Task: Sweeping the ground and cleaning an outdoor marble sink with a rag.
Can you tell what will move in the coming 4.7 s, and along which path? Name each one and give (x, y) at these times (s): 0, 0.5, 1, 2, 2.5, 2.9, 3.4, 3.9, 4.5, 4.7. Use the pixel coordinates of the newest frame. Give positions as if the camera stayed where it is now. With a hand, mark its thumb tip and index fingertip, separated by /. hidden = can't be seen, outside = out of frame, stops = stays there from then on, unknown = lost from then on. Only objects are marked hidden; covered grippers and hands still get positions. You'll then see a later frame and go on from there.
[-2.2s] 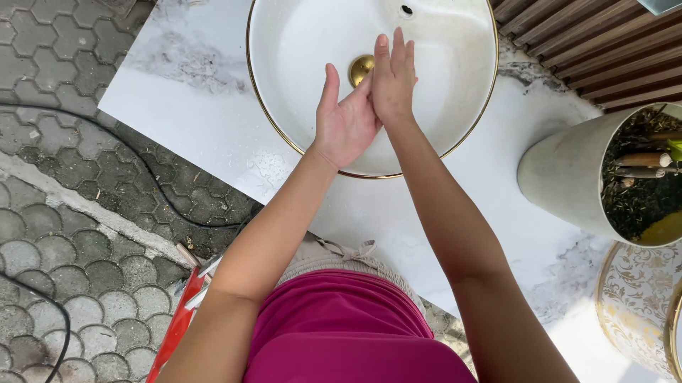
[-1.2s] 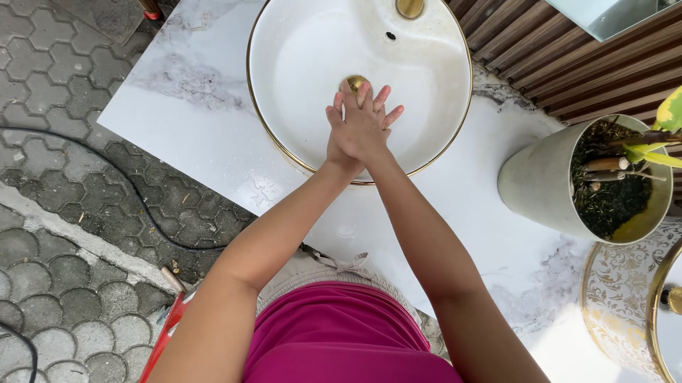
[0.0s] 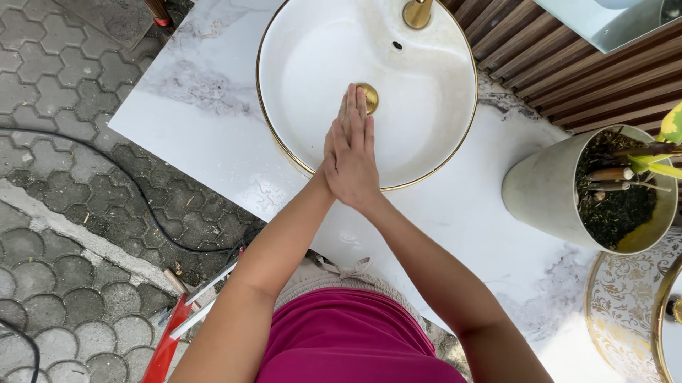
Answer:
left hand: (370, 128)/(366, 92) (336, 98)/(354, 93) (333, 79)/(367, 66) (404, 139)/(388, 102) (393, 131)/(387, 124) (368, 68)/(380, 52) (310, 43)/(354, 34) (307, 39)/(344, 38) (322, 70)/(371, 71) (299, 50)/(350, 40)
right hand: (331, 154)/(337, 119) (360, 98)/(369, 88) (327, 85)/(363, 63) (354, 130)/(356, 98) (351, 139)/(354, 122) (334, 106)/(345, 81) (282, 75)/(307, 51) (327, 51)/(353, 36) (390, 68)/(365, 70) (343, 92)/(339, 90)

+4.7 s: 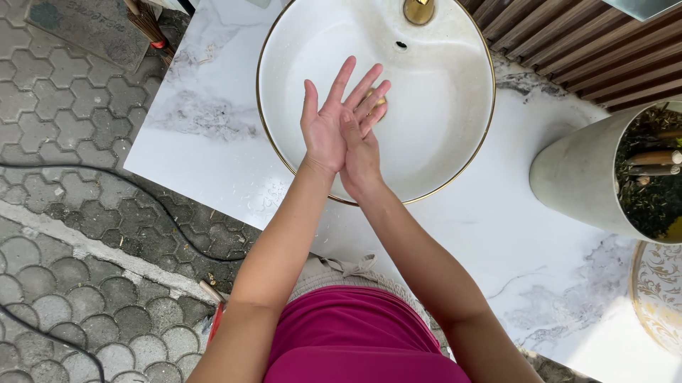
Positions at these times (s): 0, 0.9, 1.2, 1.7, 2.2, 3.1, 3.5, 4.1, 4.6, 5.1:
left hand: (303, 79)/(355, 57) (341, 68)/(370, 50) (352, 85)/(372, 83) (394, 111)/(385, 126) (365, 75)/(365, 70) (394, 75)/(390, 97) (356, 77)/(373, 78) (364, 83)/(365, 94) (351, 82)/(360, 91) (346, 71)/(362, 66)
right hand: (354, 110)/(348, 104) (375, 89)/(367, 88) (369, 112)/(368, 101) (353, 107)/(344, 95) (398, 73)/(419, 55) unknown

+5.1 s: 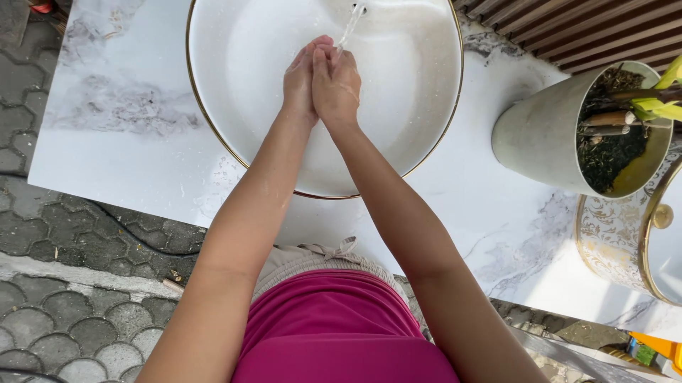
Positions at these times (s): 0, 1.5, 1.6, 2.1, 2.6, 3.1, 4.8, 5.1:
round gold drain stopper: (337, 86) (337, 86) (337, 86) (332, 73) (328, 60) (323, 46) (336, 87) (336, 87)
left hand: (309, 47)/(326, 39) (296, 8)/(305, 9) (301, 46)/(302, 27) (344, 107)/(342, 81) (333, 95)/(332, 61) (324, 70)/(323, 29) (175, 284)/(147, 266) (297, 301)/(309, 236)
right hand: (316, 52)/(318, 53) (335, 18)/(324, 38) (343, 11)/(335, 37) (339, 65)/(339, 83) (359, 72)/(389, 57) (248, 116)/(249, 77) (339, 56)/outside (413, 186)/(391, 196)

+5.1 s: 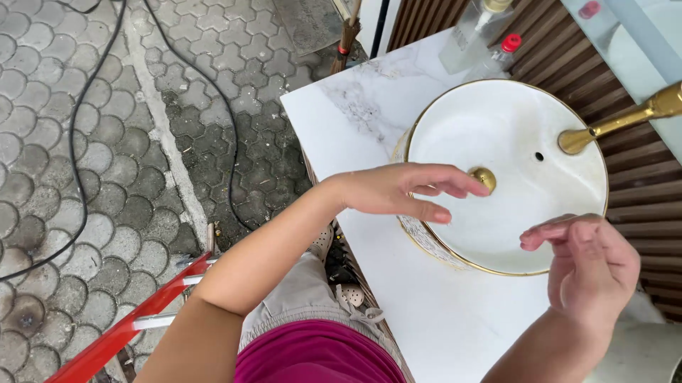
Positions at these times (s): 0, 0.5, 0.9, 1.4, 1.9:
left hand: (435, 210)/(465, 189) (495, 215)/(509, 192) (477, 186)/(497, 166) (467, 187)/(479, 156) (462, 188)/(468, 168)
right hand: (548, 214)/(520, 219) (609, 241)/(572, 225) (571, 241)/(568, 226) (495, 203)/(505, 190) (462, 180)/(487, 166)

